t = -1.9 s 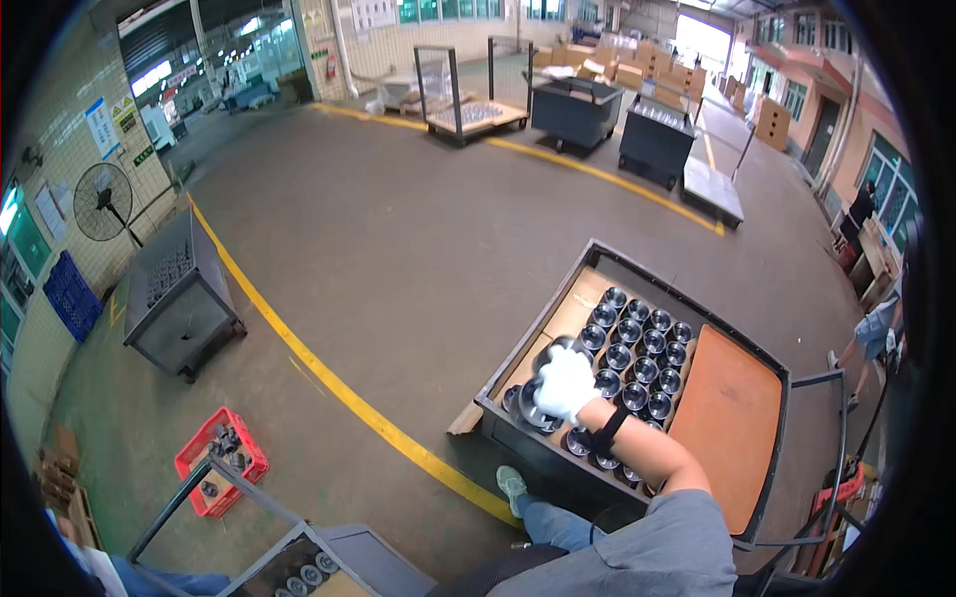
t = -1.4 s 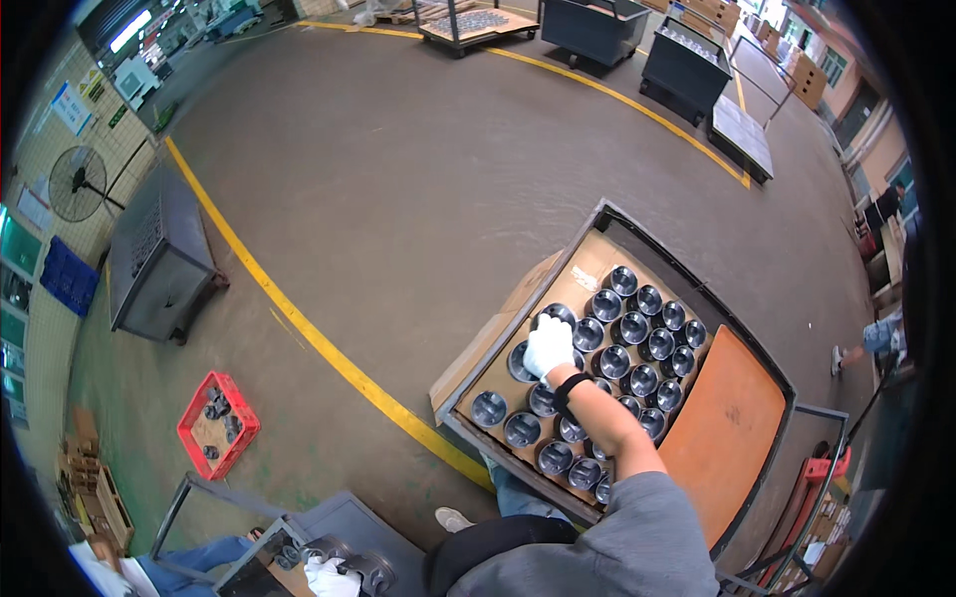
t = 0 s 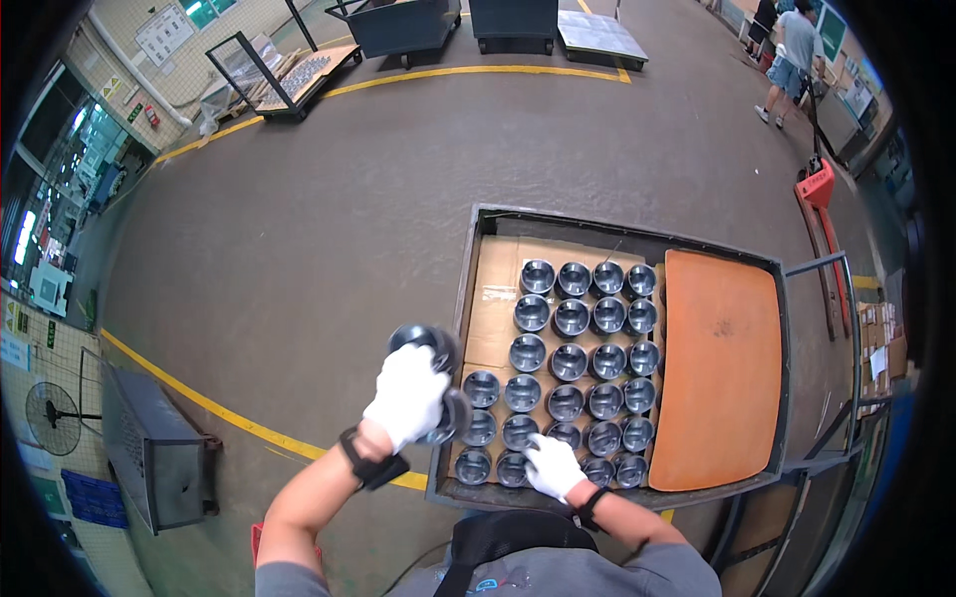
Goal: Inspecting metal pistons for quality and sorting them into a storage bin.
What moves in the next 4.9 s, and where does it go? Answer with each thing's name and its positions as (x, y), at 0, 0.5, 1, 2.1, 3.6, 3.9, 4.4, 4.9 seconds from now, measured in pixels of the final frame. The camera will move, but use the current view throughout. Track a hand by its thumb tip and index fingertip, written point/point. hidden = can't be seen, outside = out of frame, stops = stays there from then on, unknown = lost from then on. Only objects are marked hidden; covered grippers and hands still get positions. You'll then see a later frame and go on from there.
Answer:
pair of metal pistons: (430, 382) (489, 317) (490, 328) hidden hidden hidden hidden hidden
left hand: (440, 391)/(438, 382) (499, 312)/(497, 310) (499, 315)/(496, 318) outside (632, 581)/(638, 575) outside stops
right hand: (531, 462)/(528, 452) (608, 496)/(611, 486) (630, 498)/(634, 488) outside outside/(584, 595) outside outside outside

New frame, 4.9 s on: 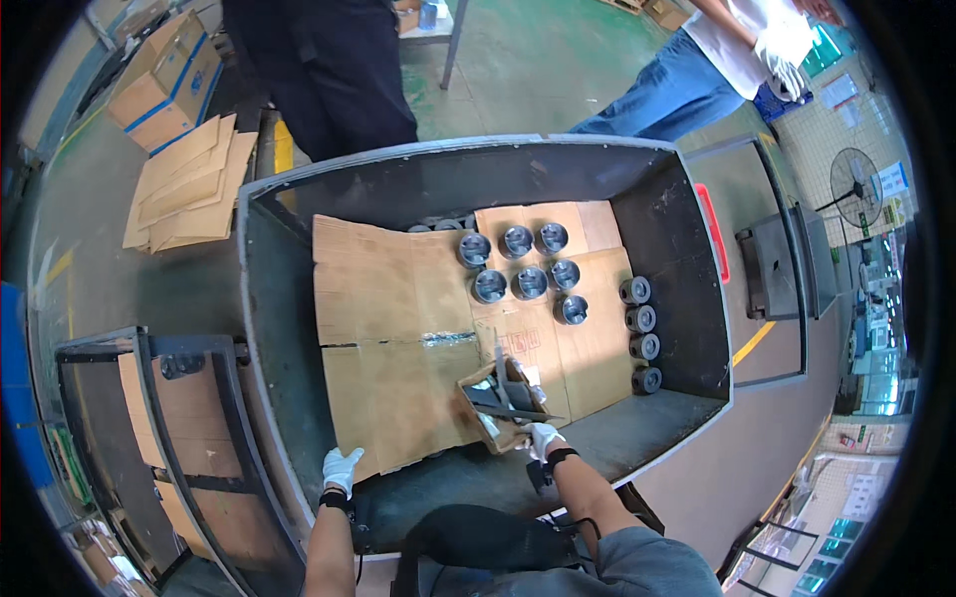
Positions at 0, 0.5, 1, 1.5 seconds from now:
small cardboard box of tools: (505, 404) (530, 414) (534, 406) (534, 406)
shiny metal pistons: (481, 267) (481, 267) (475, 268) (485, 309)
left hand: (361, 452)/(357, 447) (350, 461)/(344, 458) (355, 470)/(347, 469) (359, 485)/(349, 482)
right hand: (520, 427)/(520, 435) (561, 414)/(563, 408) (475, 274)/(469, 258) (481, 311)/(479, 302)

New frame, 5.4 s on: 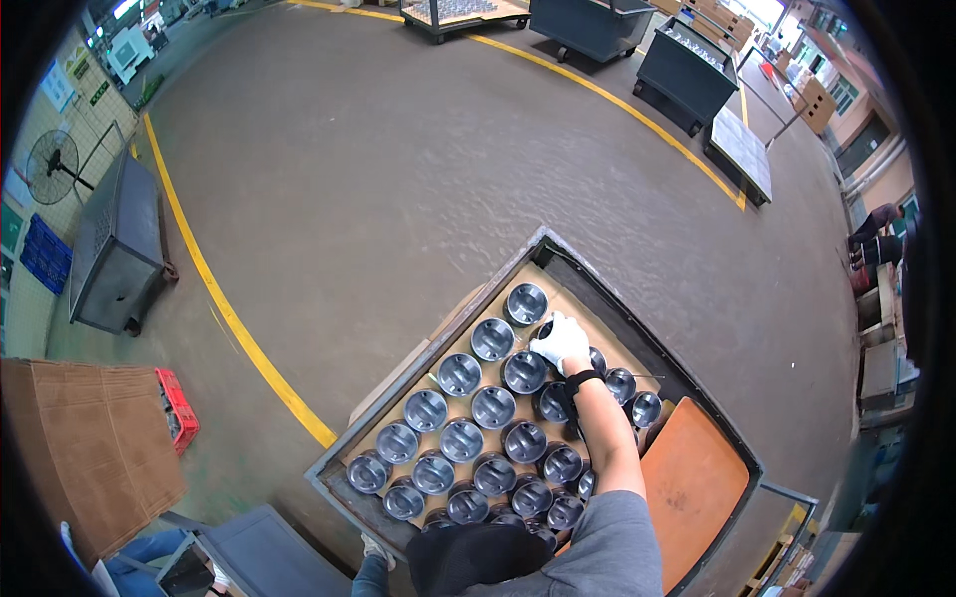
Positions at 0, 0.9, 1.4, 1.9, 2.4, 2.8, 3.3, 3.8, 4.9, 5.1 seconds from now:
taped cardboard sheet: (93, 448) hidden outside (658, 535) (652, 533) (655, 531) (648, 528) (649, 528) (660, 524) (660, 524)
right hand: (532, 345)/(553, 319) (393, 529)/(337, 510) outside (661, 579)/(661, 570) outside/(642, 591) outside/(644, 592) outside/(644, 590) outside/(647, 589) (500, 595)/(503, 575) (542, 521)/(550, 504)

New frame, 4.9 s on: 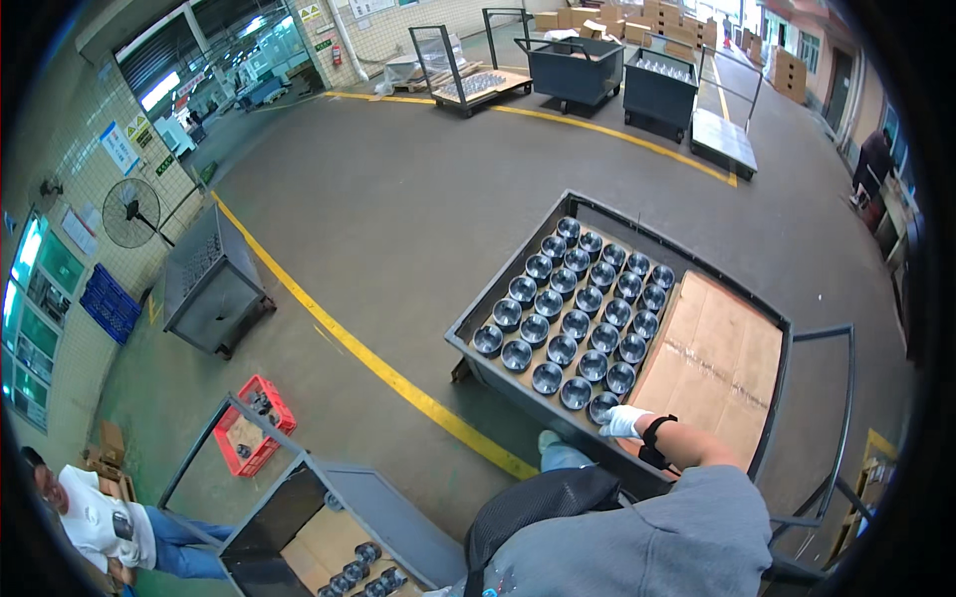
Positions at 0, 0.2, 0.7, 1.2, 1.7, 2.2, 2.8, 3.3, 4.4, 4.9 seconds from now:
thin metal rod tool: hidden hidden (646, 241) (670, 265) (656, 271) (669, 278) (638, 234) (650, 245) (643, 280) (632, 296)
left hand: (450, 585)/(452, 578) (437, 544)/(429, 545) (491, 310)/(471, 305) (490, 305)/(478, 315) stops
right hand: (602, 433)/(600, 423) (612, 343)/(616, 340) (636, 237)/(641, 246) (660, 263)/(661, 267) (641, 269)/(640, 275) (655, 275)/(654, 279) (626, 233)/(627, 239) (637, 244)/(636, 251) (622, 278)/(620, 282) (605, 296)/(602, 297)

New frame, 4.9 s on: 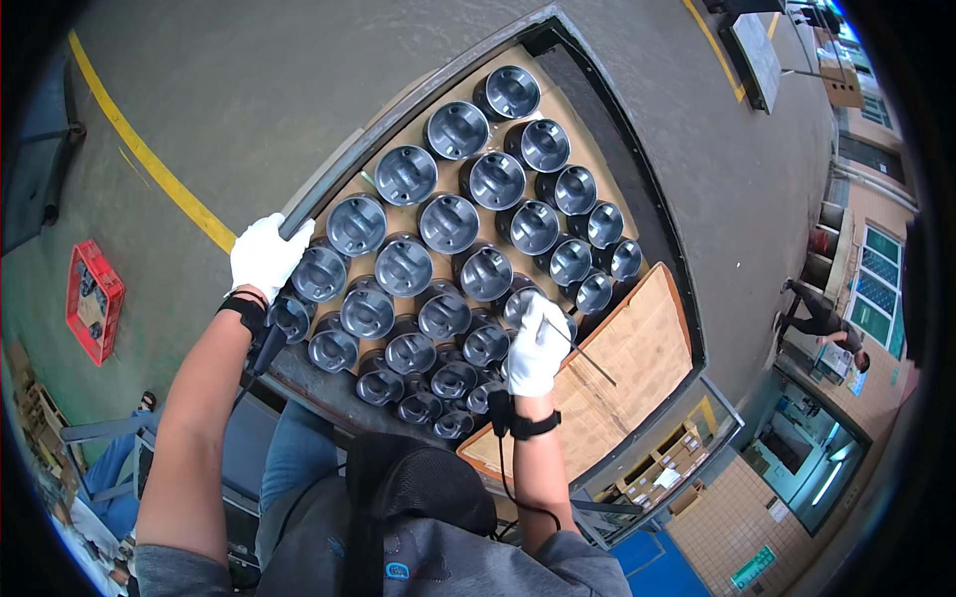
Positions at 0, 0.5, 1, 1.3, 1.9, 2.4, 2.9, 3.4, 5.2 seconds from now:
thin metal rod tool: (574, 346) (551, 362) (501, 346) (519, 393) (470, 364) (442, 404) (485, 309) (446, 380) (367, 447)
left hand: (310, 225)/(286, 232) (315, 221)/(293, 228) (274, 284)/(258, 266) (262, 289)/(246, 286) stops
right hand: (530, 304)/(523, 297) (518, 332)/(516, 325) (473, 327)/(473, 319) (489, 364)/(487, 355) (440, 344)/(441, 337) (425, 384)/(433, 370) (476, 305)/(488, 312) (431, 383)/(445, 357) (340, 408)/(339, 397)

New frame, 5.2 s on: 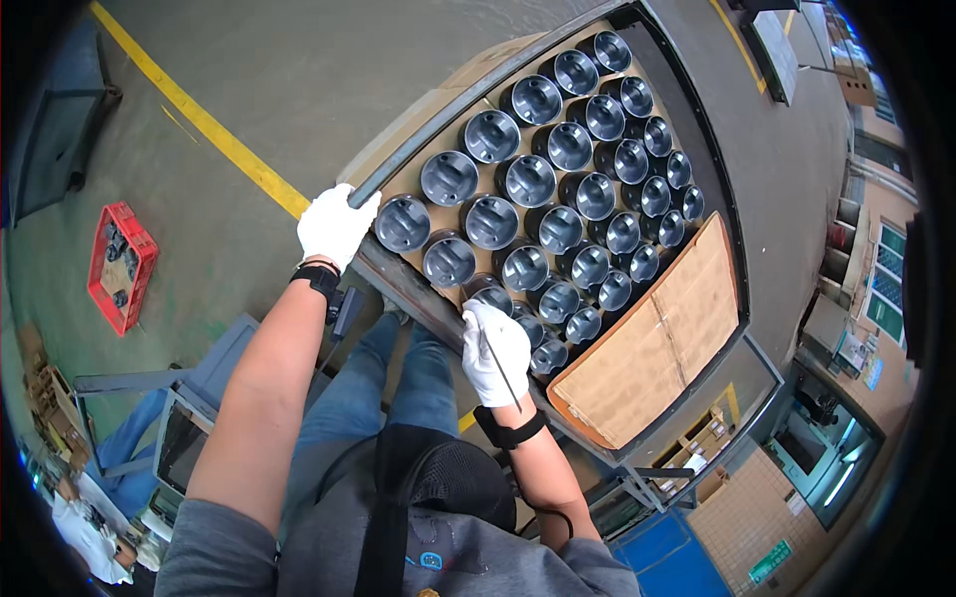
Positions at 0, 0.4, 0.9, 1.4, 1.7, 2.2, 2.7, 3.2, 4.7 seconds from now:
thin metal rod tool: (494, 358) (490, 326) (530, 280) (541, 270) (533, 268) (580, 264) (573, 215) (612, 207) (697, 136)
left hand: (379, 197)/(356, 202) (379, 200)/(357, 205) (379, 200)/(357, 208) (413, 192)/(374, 156) (434, 148)/(410, 148) (431, 152)/(409, 157) (432, 153)/(409, 161) (424, 158)/(402, 165) (422, 158)/(400, 164)
right hand: (465, 317)/(467, 303) (469, 290)/(469, 278) (515, 269)/(520, 254) (523, 260)/(527, 246) (511, 247)/(513, 228) (558, 234)/(557, 226) (553, 187)/(553, 179) (592, 187)/(588, 182) (677, 114)/(664, 116)

